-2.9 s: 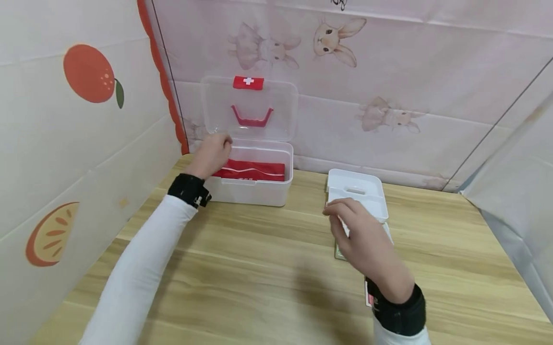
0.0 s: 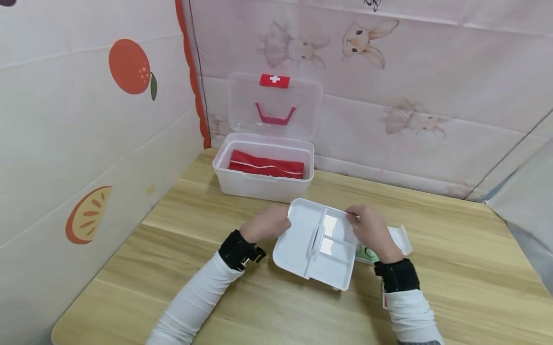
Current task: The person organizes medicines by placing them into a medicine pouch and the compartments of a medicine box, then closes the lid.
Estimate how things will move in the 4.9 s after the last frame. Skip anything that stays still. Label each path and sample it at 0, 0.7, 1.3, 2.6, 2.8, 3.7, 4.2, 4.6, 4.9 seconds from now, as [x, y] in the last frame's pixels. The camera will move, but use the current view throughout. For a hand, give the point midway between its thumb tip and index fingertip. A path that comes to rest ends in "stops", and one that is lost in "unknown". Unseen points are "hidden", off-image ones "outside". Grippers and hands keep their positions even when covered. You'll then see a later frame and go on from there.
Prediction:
green and white medicine carton: [365, 252] [365, 252] [365, 236] [305, 215] [298, 222] [292, 234] [295, 238] stops
left hand: [284, 222] [276, 229] [279, 218] [297, 194] [292, 203] [288, 216] [292, 226] [295, 232] [296, 230]
right hand: [344, 215] [369, 219] [354, 240] [312, 227] [316, 237] [334, 245] stops

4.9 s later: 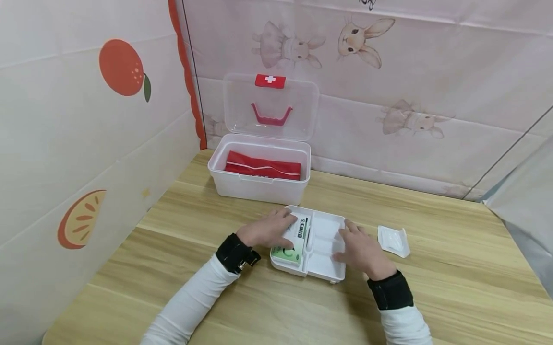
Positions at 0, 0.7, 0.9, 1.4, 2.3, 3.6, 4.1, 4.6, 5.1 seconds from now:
white and blue sachet: [393, 241] [389, 240] [392, 241] [356, 216] [317, 222] [316, 222] [320, 218] stops
left hand: [293, 232] [293, 226] [295, 225] [308, 218] [312, 216] [309, 211] stops
right hand: [332, 244] [388, 231] [402, 243] [365, 212] [320, 219] [317, 215] [321, 209] [320, 215] [320, 216]

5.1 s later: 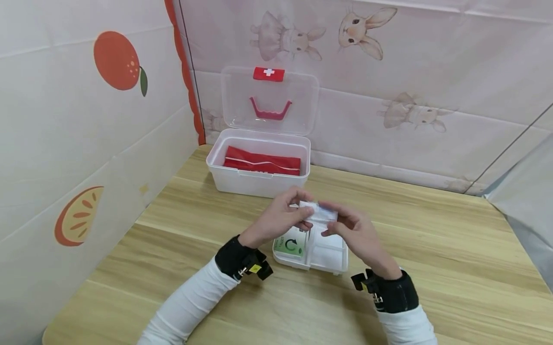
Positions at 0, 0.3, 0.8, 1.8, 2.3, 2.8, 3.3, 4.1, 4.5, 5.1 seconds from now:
white and blue sachet: [319, 213] [320, 211] [325, 207] [332, 217] [333, 218] [333, 220] [333, 219] [329, 217] stops
left hand: [310, 207] [312, 209] [312, 211] [321, 208] [320, 210] [324, 214] [323, 230] [319, 234] [320, 232] [315, 217]
right hand: [320, 212] [322, 208] [327, 209] [337, 219] [333, 222] [330, 227] [328, 226] [329, 224] [328, 223] [339, 222]

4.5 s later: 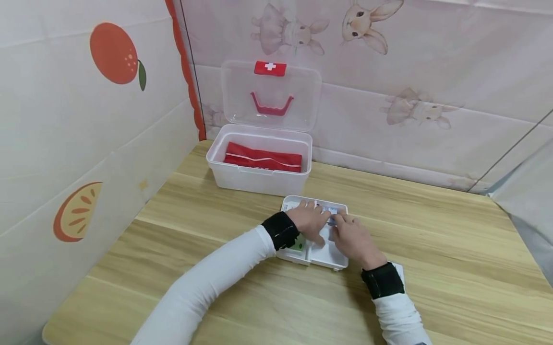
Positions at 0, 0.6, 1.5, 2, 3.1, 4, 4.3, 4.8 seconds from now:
red and white wipe packets: [399, 274] [399, 274] [387, 288] [386, 284] [375, 267] [324, 243] [324, 238] [326, 253]
left hand: [321, 230] [316, 215] [288, 199] [283, 201] [283, 206] [331, 230] [325, 230] [325, 250]
right hand: [329, 221] [340, 220] [387, 282] [383, 278] [375, 268] [335, 232] [335, 233] [333, 244]

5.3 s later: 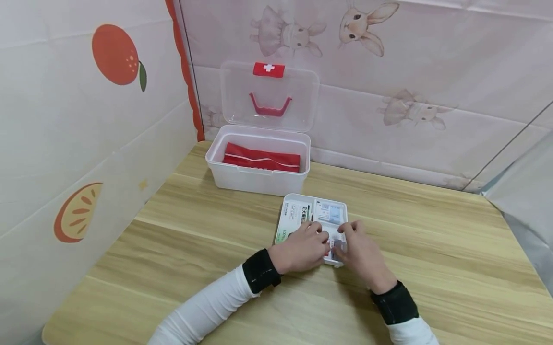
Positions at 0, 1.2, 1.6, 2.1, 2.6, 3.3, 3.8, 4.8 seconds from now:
white compartment tray: [312, 228] [309, 234] [306, 244] [284, 233] [258, 186] [244, 141] [246, 141] [241, 144]
red and white wipe packets: [334, 249] [310, 270] stops
left hand: [322, 253] [288, 232] [284, 241] [259, 228] [226, 182] [214, 137] [217, 136] [211, 137]
right hand: [332, 240] [331, 242] [327, 268] [311, 260] [288, 210] [257, 168] stops

